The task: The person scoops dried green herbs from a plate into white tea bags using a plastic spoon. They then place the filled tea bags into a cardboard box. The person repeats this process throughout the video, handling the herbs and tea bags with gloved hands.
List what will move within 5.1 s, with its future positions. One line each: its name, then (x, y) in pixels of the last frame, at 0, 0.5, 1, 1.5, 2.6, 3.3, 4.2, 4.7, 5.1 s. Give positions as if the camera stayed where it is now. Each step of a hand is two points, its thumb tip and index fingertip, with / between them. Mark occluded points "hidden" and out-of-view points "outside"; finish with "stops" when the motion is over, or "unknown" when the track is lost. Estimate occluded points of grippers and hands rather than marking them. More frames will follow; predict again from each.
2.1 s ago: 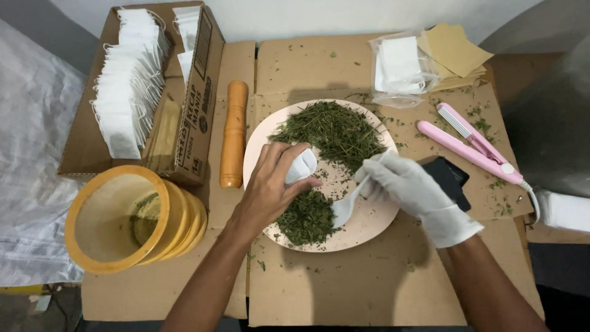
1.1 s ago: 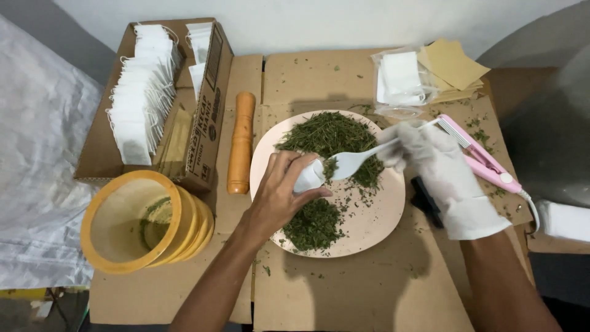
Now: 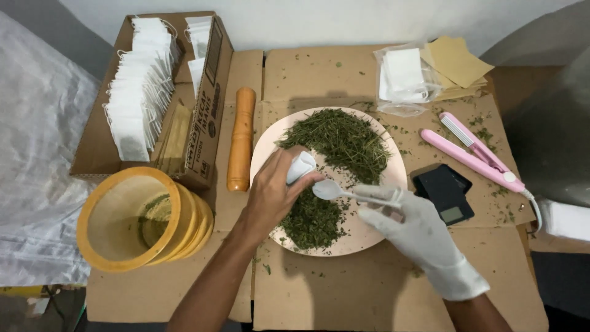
white plastic spoon: (348, 194) (349, 201) (350, 209) (348, 211) (354, 195) (383, 159) (354, 156) (346, 188) (365, 179)
white tea bag: (301, 167) (308, 176) (322, 168) (301, 159) (307, 165) stops
left hand: (321, 178)/(305, 156) (293, 161)/(314, 157) (306, 165)/(315, 155) (310, 168)/(309, 149) (313, 178)/(310, 153) (320, 185)/(312, 152) stops
right hand: (363, 215)/(360, 194) (303, 197)/(316, 188) (330, 171)/(333, 165) (349, 232)/(357, 209) (357, 178)/(352, 191) (401, 143)/(386, 146) (355, 153)/(348, 148) (352, 173)/(345, 182) (375, 158)/(364, 170)

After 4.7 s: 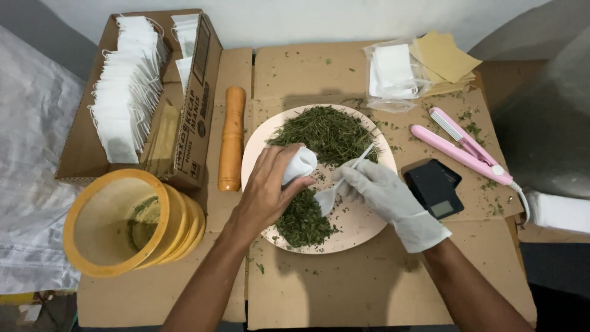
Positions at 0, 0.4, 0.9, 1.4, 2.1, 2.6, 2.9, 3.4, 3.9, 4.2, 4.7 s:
white plastic spoon: (338, 184) (357, 175) (349, 145) (347, 182) (342, 185) (355, 162) (355, 165) (320, 158) (311, 159) (343, 163) (352, 177)
white tea bag: (300, 164) (300, 166) (302, 170) (301, 164) (297, 162) (290, 159) (288, 157) (281, 152) stops
left hand: (311, 180)/(301, 150) (311, 183)/(302, 151) (314, 187)/(305, 153) (311, 180)/(301, 149) (306, 175)/(298, 149) (300, 170)/(291, 145) (299, 168)/(288, 145) (288, 159)/(279, 136) stops
right hand: (344, 169)/(337, 179) (366, 154)/(356, 166) (356, 134)/(345, 139) (350, 181)/(348, 187) (355, 194)/(344, 179) (371, 171)/(360, 160) (376, 172)/(366, 161) (334, 166)/(323, 156) (328, 164)/(319, 159) (358, 159)/(352, 158) (370, 175)/(363, 172)

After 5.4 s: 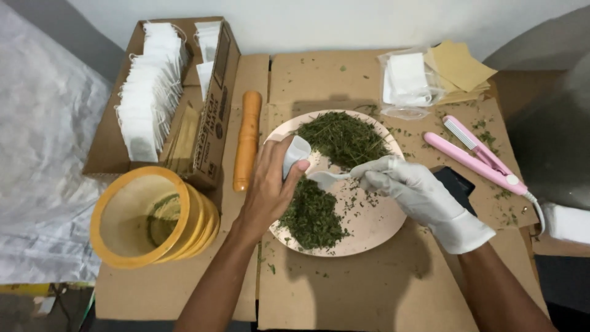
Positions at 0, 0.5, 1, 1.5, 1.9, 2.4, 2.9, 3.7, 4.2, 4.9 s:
white plastic spoon: (344, 176) (336, 155) (327, 157) (325, 155) (318, 160) (332, 158) (355, 165) (357, 218) stops
white tea bag: (296, 155) (296, 154) (296, 154) (294, 154) (293, 154) (293, 154) (296, 154) (318, 170) (326, 184) (336, 177)
left hand: (305, 164)/(296, 139) (306, 162)/(297, 138) (305, 162)/(296, 140) (302, 162)/(294, 139) (302, 162)/(294, 140) (300, 161)/(294, 139) (303, 162)/(296, 139) (322, 184)/(321, 157) (328, 187)/(330, 165) (321, 173)/(322, 169)
right hand: (362, 177)/(353, 170) (362, 165)/(349, 158) (348, 166)/(337, 158) (342, 159)/(332, 153) (335, 164)/(327, 161) (349, 160)/(341, 156) (374, 168)/(365, 163) (373, 193)/(366, 176) (345, 171)/(340, 168) (330, 198)/(331, 185)

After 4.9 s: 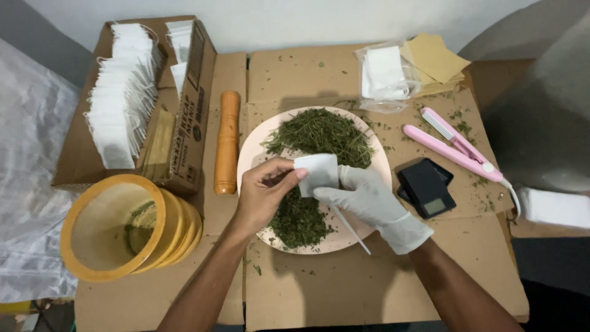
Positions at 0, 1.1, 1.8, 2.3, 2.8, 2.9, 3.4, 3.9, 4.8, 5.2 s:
white tea bag: (317, 174) (313, 176) (316, 178) (313, 173) (286, 158) (282, 158) (281, 157) (290, 159) (315, 176) (315, 174)
left hand: (301, 171)/(302, 167) (306, 177)/(302, 177) (305, 177)/(300, 179) (306, 181)/(304, 175) (281, 167)/(278, 161) (274, 164)/(272, 163) (276, 161)/(276, 158) (284, 165)/(283, 162) (308, 181)/(304, 181) (312, 178)/(310, 176)
right hand: (312, 196)/(313, 183) (317, 198)/(319, 184) (308, 192)/(313, 180) (320, 180)/(322, 170) (377, 178)/(378, 160) (403, 172)/(405, 151) (438, 204)/(434, 181) (403, 194)/(422, 160) (326, 172)/(330, 161) (324, 174)/(327, 164)

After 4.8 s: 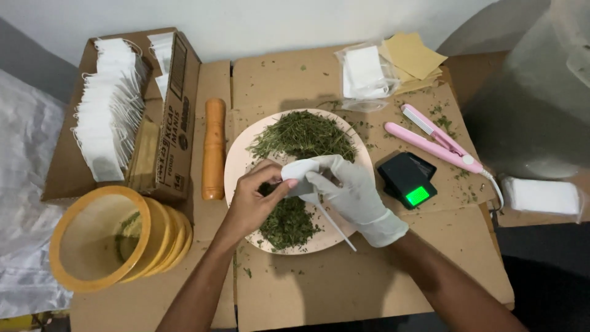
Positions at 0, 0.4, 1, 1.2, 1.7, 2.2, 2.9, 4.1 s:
white tea bag: (300, 177) (299, 175) (302, 172) (302, 173) (302, 164) (303, 174) (350, 140) (405, 173)
left hand: (292, 182)/(288, 183) (295, 180)/(293, 178) (294, 180)/(299, 174) (298, 184)/(297, 175) (294, 183)/(297, 177) (297, 185)/(300, 176) (294, 187)/(294, 184) (286, 182)/(285, 176)
right hand: (310, 173)/(313, 162) (307, 175)/(310, 165) (304, 181)/(308, 168) (306, 184)/(311, 172) (300, 181)/(305, 169) (306, 180)/(311, 169) (353, 130)/(359, 117) (423, 149)/(434, 150)

